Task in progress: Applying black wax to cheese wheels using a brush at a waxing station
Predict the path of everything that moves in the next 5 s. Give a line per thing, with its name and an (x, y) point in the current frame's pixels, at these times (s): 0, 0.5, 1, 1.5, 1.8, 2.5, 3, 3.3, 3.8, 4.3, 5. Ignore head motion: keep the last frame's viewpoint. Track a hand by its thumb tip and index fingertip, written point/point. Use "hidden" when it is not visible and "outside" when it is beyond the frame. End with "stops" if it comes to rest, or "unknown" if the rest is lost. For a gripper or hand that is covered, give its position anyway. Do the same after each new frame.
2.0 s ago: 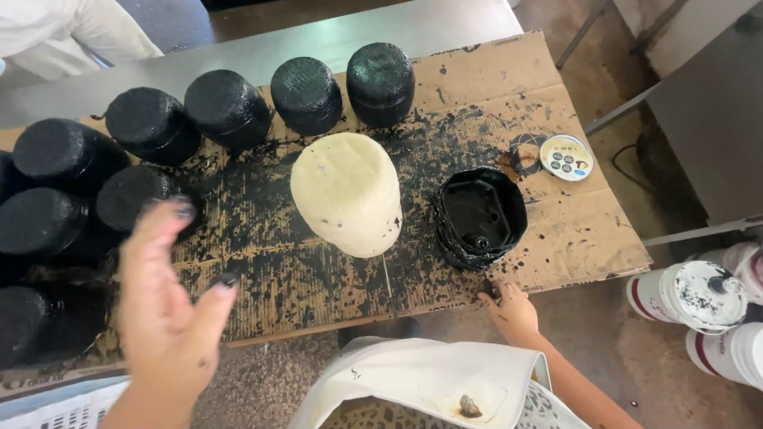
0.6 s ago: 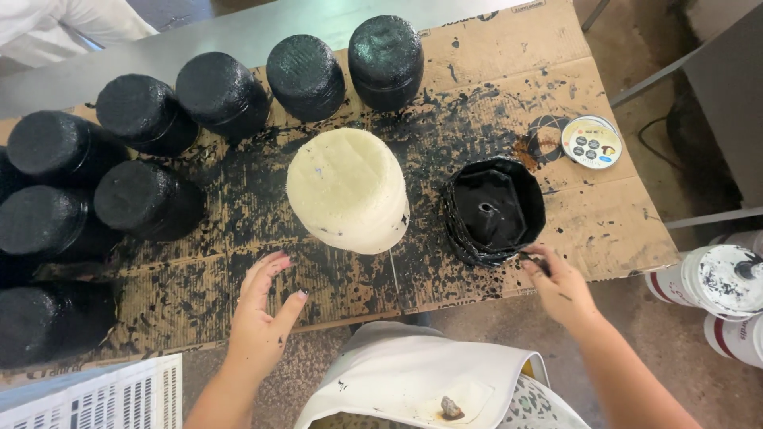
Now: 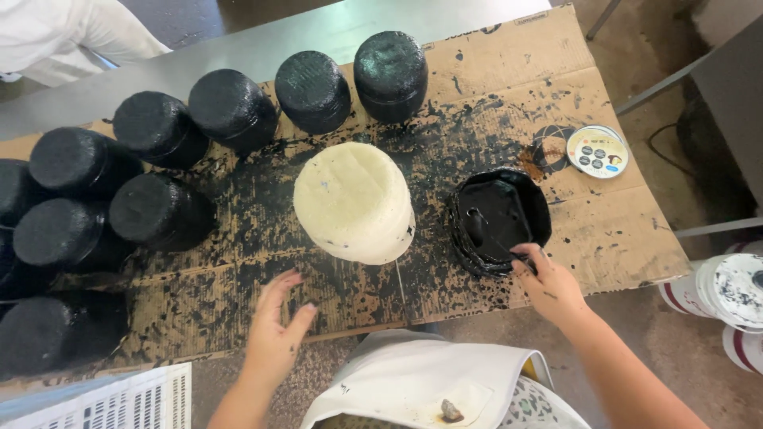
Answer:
pale yellow cheese wheel: (353, 200) (353, 200) (353, 200) (353, 200) (360, 199) (343, 214) (338, 224) (340, 220) (327, 232) (325, 232) (332, 219)
small black wax roller: (501, 241) (520, 228) (519, 230) (532, 240) (471, 241) (394, 192) (398, 197) (425, 225) (416, 236) (410, 237) (370, 191)
left hand: (312, 306)/(303, 277) (328, 299)/(297, 266) (335, 303)/(311, 274) (323, 287)/(291, 247) (351, 261)/(327, 182) (329, 231)/(310, 167) (320, 245)/(298, 178) (313, 251)/(291, 184) (295, 266)/(270, 204) (299, 259)/(268, 202) (298, 230)/(283, 182)
right hand: (517, 262)/(515, 254) (541, 248)/(542, 242) (523, 242)/(525, 236) (552, 252)/(538, 243) (482, 247)/(463, 235) (422, 214)/(412, 197) (423, 221)/(414, 205) (443, 247)/(433, 233) (437, 254)/(427, 242) (432, 262)/(423, 243) (402, 228)/(394, 200)

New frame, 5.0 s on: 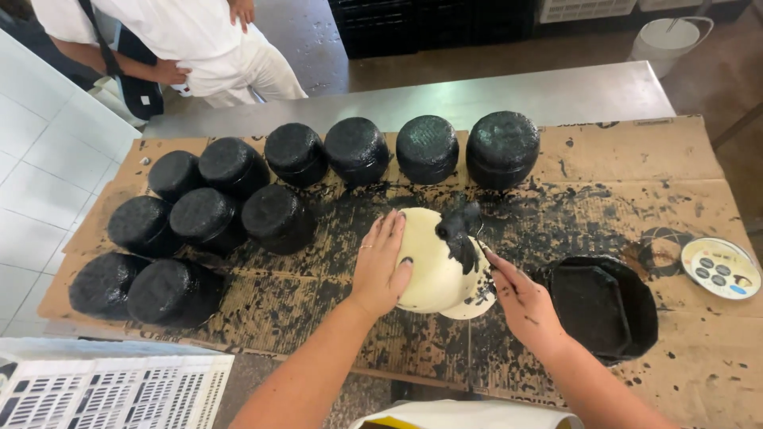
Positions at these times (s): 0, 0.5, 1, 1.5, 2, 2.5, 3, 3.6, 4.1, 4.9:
pale yellow cheese wheel: (427, 260) (435, 256) (440, 253) (442, 252) (447, 251) (446, 252) (444, 249) (443, 247) (441, 247) (446, 243)
small black wax roller: (475, 242) (490, 267) (500, 274) (550, 289) (508, 287) (501, 294) (487, 315) (477, 280) (499, 243) (506, 275)
left hand: (406, 259)/(402, 217) (422, 241)/(417, 207) (433, 242)/(425, 203) (452, 251)/(439, 209) (449, 280)/(445, 216) (457, 264)/(439, 215) (441, 245)/(437, 212) (440, 242)/(437, 211) (437, 241)/(436, 211) (452, 283)/(463, 220)
right hand: (500, 283)/(494, 256) (507, 316)/(503, 284) (520, 305)/(506, 291) (562, 327)/(568, 310) (524, 312)/(514, 312) (515, 325)/(509, 337) (500, 334)/(504, 342) (495, 309)/(507, 311) (519, 271)/(501, 275) (514, 294)/(508, 336)

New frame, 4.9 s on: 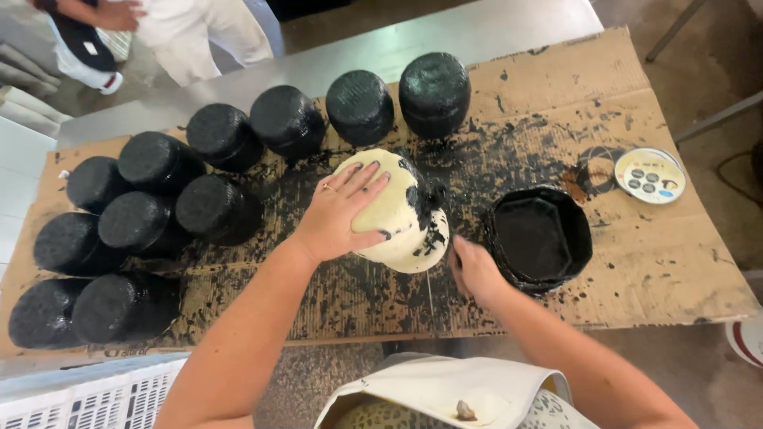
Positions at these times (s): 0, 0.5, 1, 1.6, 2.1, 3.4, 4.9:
small black wax roller: (447, 226) (447, 216) (443, 238) (438, 266) (450, 234) (432, 258) (510, 256)
left hand: (389, 244)/(389, 179) (404, 220)/(390, 175) (386, 206)/(388, 174) (385, 208)/(389, 174) (387, 208)/(390, 174) (392, 203)/(389, 173) (388, 236)/(385, 184)
right hand: (457, 243)/(456, 285) (462, 241)/(452, 272) (455, 267)/(454, 285) (452, 288)/(460, 290) (465, 261)/(463, 287) (444, 282)/(452, 281) (524, 290)/(528, 280)

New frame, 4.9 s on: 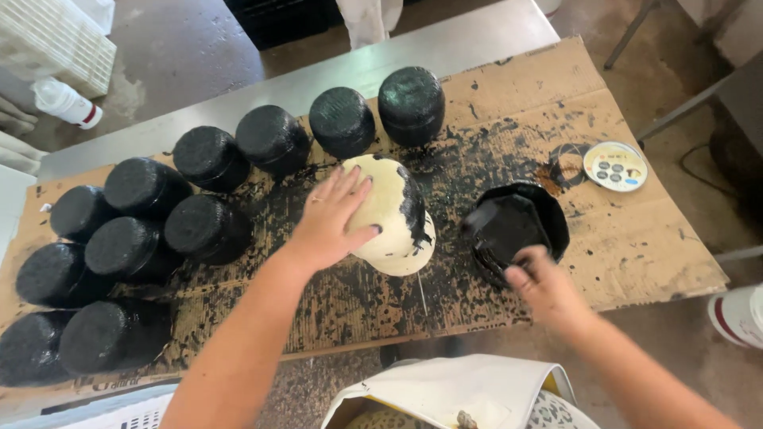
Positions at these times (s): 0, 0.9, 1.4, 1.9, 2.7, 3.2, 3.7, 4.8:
small black wax roller: (495, 242) (523, 247) (510, 254) (532, 235) (545, 244) (522, 250) (473, 252) (440, 249)
left hand: (378, 229)/(372, 181) (406, 221)/(380, 178) (406, 220)/(380, 177) (407, 223)/(381, 179) (406, 225)/(379, 178) (390, 231)/(377, 181) (379, 215)/(380, 179) (392, 204)/(399, 166)
right hand: (511, 272)/(514, 263) (539, 262)/(545, 258) (525, 265)/(530, 264) (543, 255)/(550, 254) (556, 271)/(565, 264) (533, 273)/(541, 266) (483, 277)/(471, 267) (445, 270)/(440, 267)

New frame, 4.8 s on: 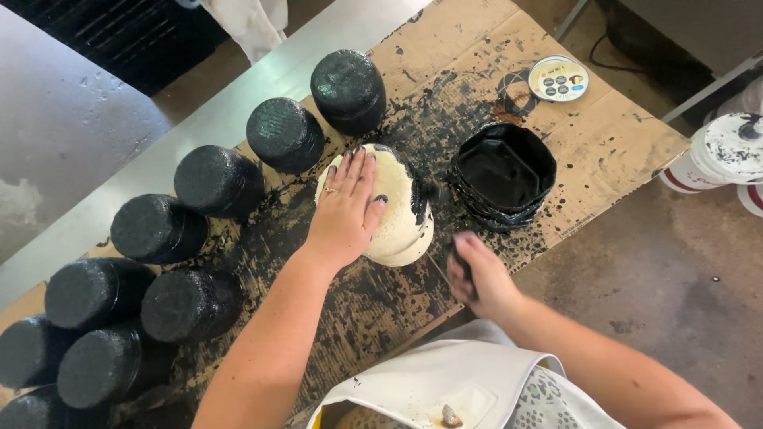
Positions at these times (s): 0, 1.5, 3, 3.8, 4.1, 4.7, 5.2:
small black wax roller: (445, 223) (432, 197) (444, 201) (447, 235) (436, 256) (435, 230) (429, 221)
left hand: (383, 199)/(373, 158) (386, 210)/(368, 165) (373, 245)/(381, 179) (401, 217)/(379, 166) (399, 217)/(378, 166) (384, 207)/(378, 165) (367, 201)/(376, 171)
right hand: (458, 241)/(451, 241) (447, 227)/(441, 230) (452, 227)/(453, 228) (454, 254)/(451, 257) (450, 269)/(451, 278) (452, 253)/(456, 255) (451, 249)/(457, 246)

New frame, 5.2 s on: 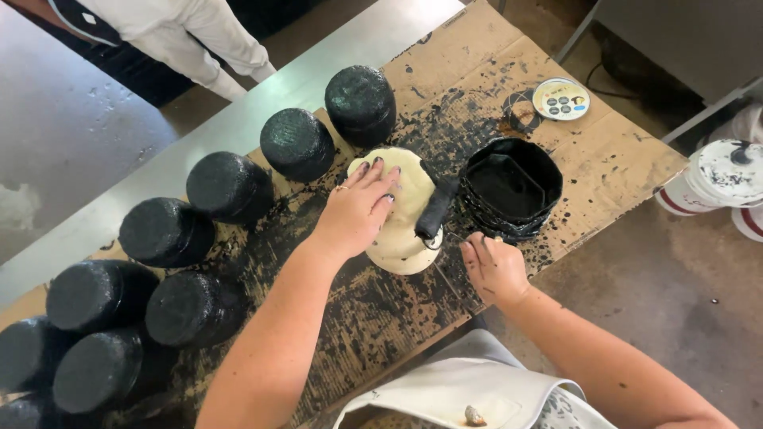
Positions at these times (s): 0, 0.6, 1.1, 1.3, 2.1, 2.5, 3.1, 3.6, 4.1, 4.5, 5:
small black wax roller: (444, 226) (444, 265) (451, 228) (453, 213) (464, 260) (536, 175) (536, 173) (516, 184) (509, 184) (519, 190) (516, 184)
left hand: (388, 201)/(397, 174) (391, 201)/(394, 183) (389, 208)/(399, 178) (389, 212)/(398, 180) (417, 237)/(408, 174) (440, 200)/(392, 164) (444, 200)/(395, 163) (438, 257)/(391, 225) (454, 329)/(410, 315) (472, 351)/(428, 333) (478, 344)/(442, 323)
right hand: (466, 253)/(471, 251) (460, 284)/(465, 280) (471, 254)/(466, 260) (468, 244)/(457, 253) (479, 271)/(474, 289) (555, 192)/(551, 189) (559, 182)/(554, 182) (539, 187)/(539, 187) (531, 190)/(532, 196) (545, 196)/(546, 202) (541, 191)/(539, 197)

